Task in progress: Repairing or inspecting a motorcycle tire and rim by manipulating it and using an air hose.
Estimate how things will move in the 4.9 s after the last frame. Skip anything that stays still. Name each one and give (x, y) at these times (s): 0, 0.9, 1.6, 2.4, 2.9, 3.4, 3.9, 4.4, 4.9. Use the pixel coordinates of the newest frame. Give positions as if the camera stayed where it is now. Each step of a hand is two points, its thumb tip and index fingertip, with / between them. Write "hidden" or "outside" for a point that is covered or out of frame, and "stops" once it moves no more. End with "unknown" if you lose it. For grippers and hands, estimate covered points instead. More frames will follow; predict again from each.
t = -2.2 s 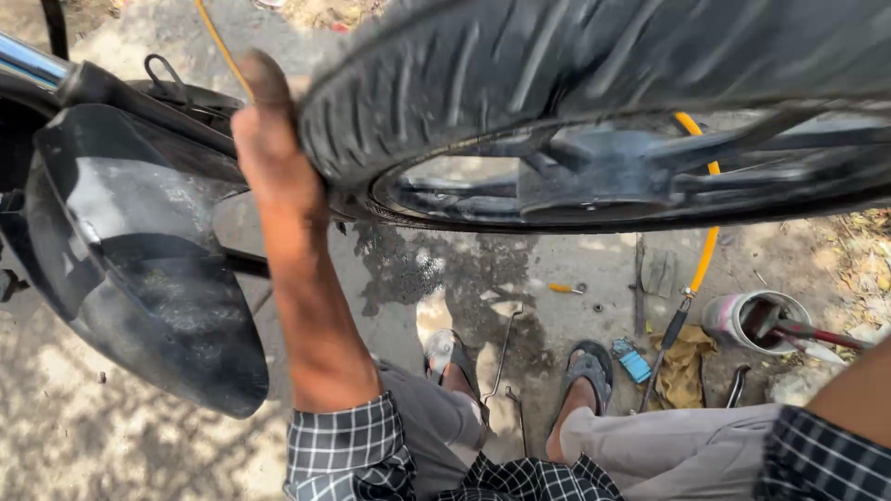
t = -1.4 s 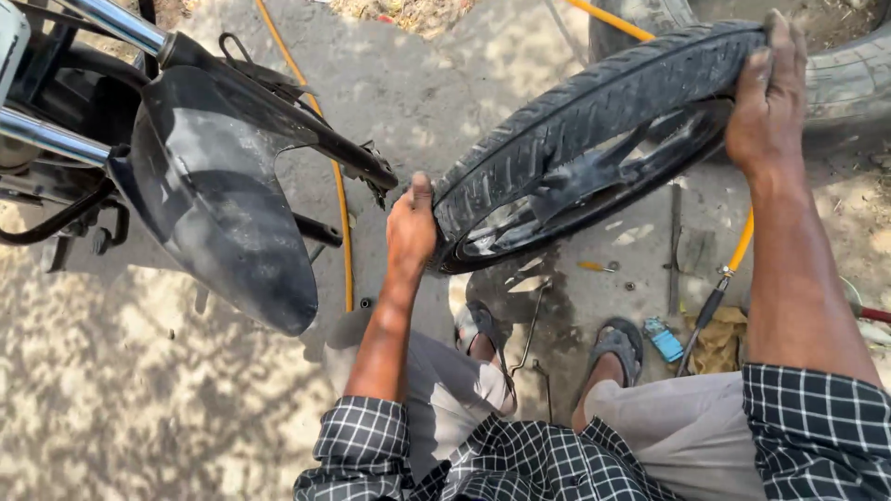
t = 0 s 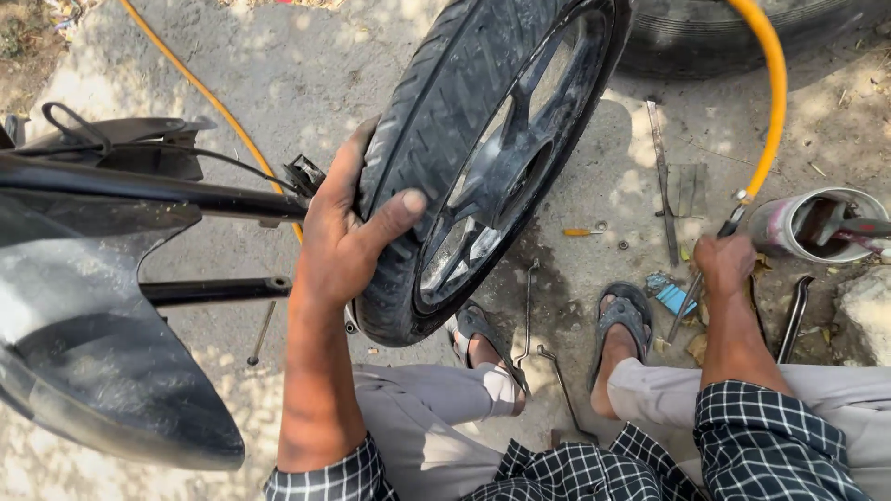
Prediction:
black motorcycle wheel with tire: (494, 160) (451, 208) (460, 152) (459, 154) (491, 146) (508, 159) stops
yellow air hose with metal inflator nozzle: (727, 234) (751, 277) (551, 204) (542, 191) (554, 184) (560, 196) (558, 206) (545, 223) (542, 219)
left hand: (423, 201)/(389, 120) (390, 183)/(331, 117) (373, 105)/(319, 50) (380, 116)/(331, 60) (432, 152)/(356, 84) (443, 195)/(375, 87) (437, 215)/(364, 74) (465, 199)/(390, 55) (447, 212)/(380, 64)
right hand: (704, 243)/(717, 247) (684, 229)/(708, 200) (529, 206)/(545, 201) (522, 195)/(538, 185) (526, 202)/(549, 178) (530, 196)/(545, 187) (527, 206)/(543, 198) (515, 222)/(528, 216) (515, 216)/(524, 207)

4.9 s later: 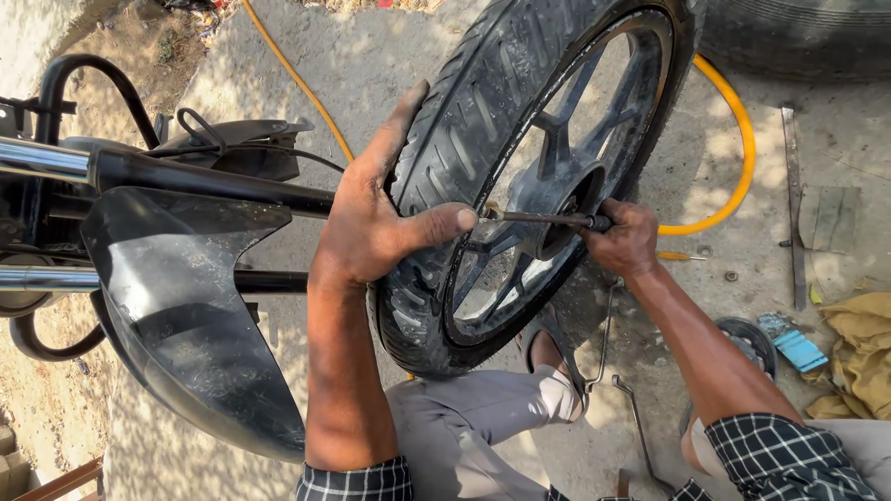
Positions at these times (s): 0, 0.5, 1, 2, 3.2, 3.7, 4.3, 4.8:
black motorcycle wheel with tire: (543, 184) (541, 183) (529, 181) (536, 184) (534, 184) (527, 183) (520, 180) (517, 183)
left hand: (475, 231)/(418, 92) (479, 220)/(421, 86) (468, 224)/(411, 91) (473, 223)/(432, 108) (407, 200)/(447, 173) (383, 189)/(425, 181) (386, 183)/(415, 166) (388, 179)/(416, 158)
right hand: (573, 220)/(583, 211) (571, 220)/(576, 206) (574, 213)/(590, 216) (575, 215)/(587, 207) (571, 217)/(583, 205) (570, 212)/(603, 237) (577, 203)/(604, 231) (574, 201)/(599, 223)

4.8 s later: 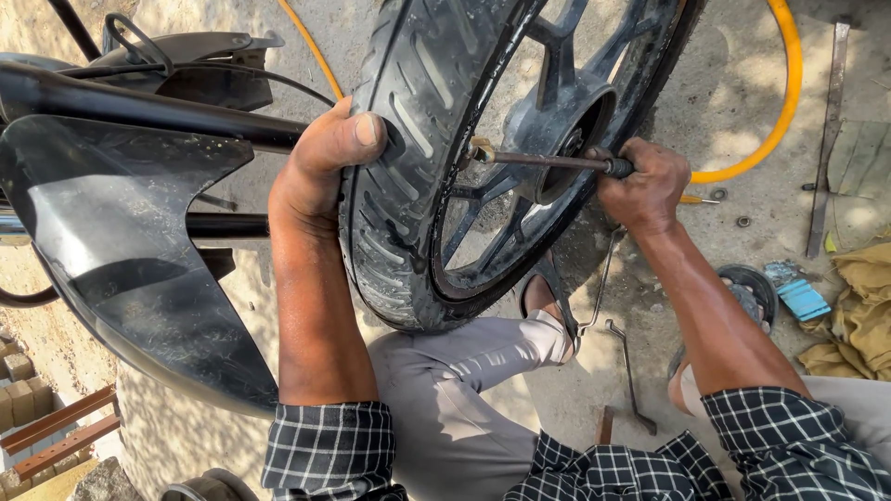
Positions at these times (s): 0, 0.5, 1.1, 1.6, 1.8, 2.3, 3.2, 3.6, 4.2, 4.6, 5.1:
black motorcycle wheel with tire: (529, 128) (532, 123) (537, 127) (545, 128) (548, 136) (475, 151) (515, 163) (502, 127) (510, 113) (521, 110) (514, 111)
yellow air hose with metal inflator nozzle: (620, 167) (617, 166) (614, 165) (616, 171) (619, 171) (667, 254) (609, 340) stops
left hand: (370, 123)/(408, 94) (370, 119)/(402, 92) (382, 130)/(431, 104) (385, 125)/(406, 94) (374, 130)/(413, 104) (471, 167)/(342, 11) (422, 242)/(352, 104) (409, 191)/(342, 131) (412, 193)/(360, 138) (414, 189)/(355, 121) (410, 208)/(356, 146)
right hand: (591, 145)/(618, 172) (589, 145)/(609, 165) (586, 151)/(600, 158) (591, 149)/(600, 154) (590, 152)/(610, 166) (653, 267)/(662, 254) (645, 133)/outside (631, 84)/outside (660, 74)/outside (654, 47)/outside (649, 43)/outside

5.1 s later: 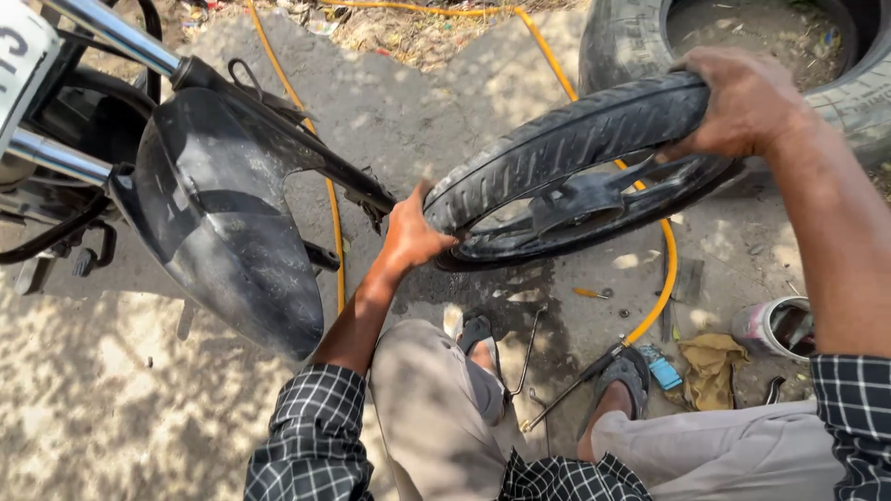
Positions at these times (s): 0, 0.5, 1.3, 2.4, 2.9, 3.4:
black motorcycle wheel with tire: (574, 178) (569, 192) (579, 182) (585, 176) (607, 168) (598, 164)
yellow air hose with metal inflator nozzle: (601, 363) (601, 363) (601, 363) (601, 363) (620, 372) (627, 348)
left hand: (463, 234)/(433, 180) (524, 217)/(512, 116) (512, 204)/(494, 132) (521, 200)/(479, 123) (543, 214)/(496, 115) (545, 194)/(500, 124)
right hand: (663, 157)/(678, 79) (629, 172)/(633, 81) (611, 160)/(616, 67) (652, 240)/(701, 226) (621, 354)/(641, 337) (636, 336)/(656, 329)

